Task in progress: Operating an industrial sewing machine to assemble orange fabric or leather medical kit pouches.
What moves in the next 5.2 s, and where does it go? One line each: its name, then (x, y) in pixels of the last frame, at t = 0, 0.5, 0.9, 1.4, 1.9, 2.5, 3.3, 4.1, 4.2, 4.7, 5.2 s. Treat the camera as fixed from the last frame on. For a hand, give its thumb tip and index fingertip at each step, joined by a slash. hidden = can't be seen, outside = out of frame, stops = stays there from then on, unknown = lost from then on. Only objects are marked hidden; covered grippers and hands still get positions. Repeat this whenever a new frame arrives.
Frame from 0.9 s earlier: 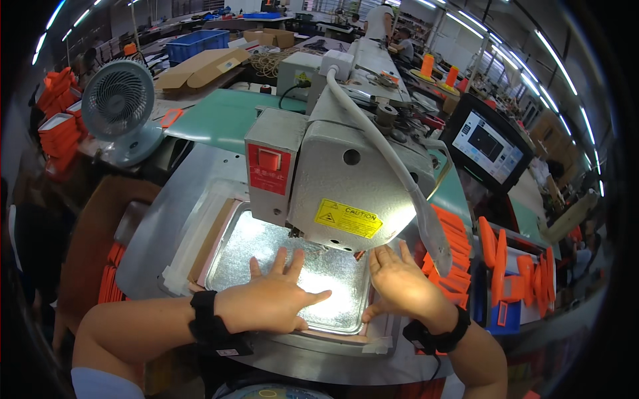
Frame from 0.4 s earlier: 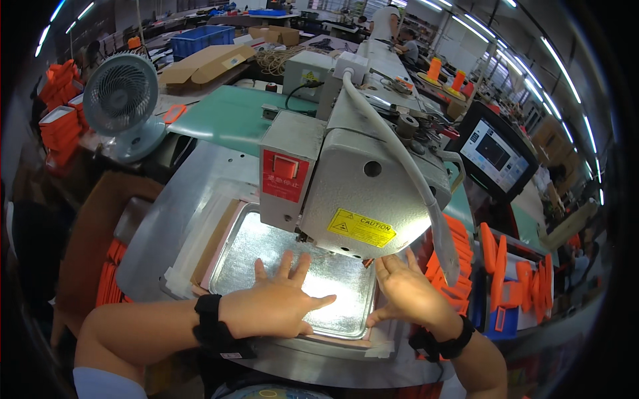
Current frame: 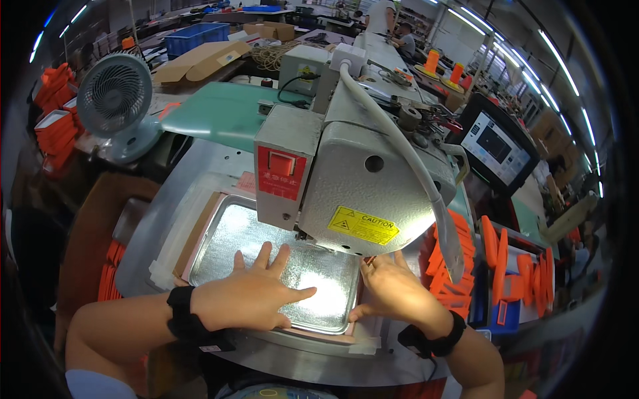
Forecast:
silver-lined orange pouch shell: (277, 264) (274, 251) (285, 249) (226, 211) (330, 269) (317, 250) (299, 266) (189, 268) (147, 254) (195, 220) (189, 198)
left hand: (288, 324)/(312, 291) (280, 306)/(307, 276) (284, 288)/(304, 259) (293, 269)/(295, 249) (317, 275)/(314, 252) (320, 266)/(316, 232) (233, 249)/(230, 214) (158, 298)/(159, 278) (133, 303)/(130, 280) (182, 271)/(182, 247) (180, 258)/(182, 245)
right hand: (351, 319)/(363, 264) (343, 310)/(357, 259) (357, 279)/(348, 239) (391, 259)/(368, 214) (374, 240)/(364, 222) (377, 263)/(377, 226) (362, 302)/(378, 288) (291, 308)/(289, 284) (279, 307)/(274, 283) (376, 259)/(375, 262) (374, 248)/(368, 253)

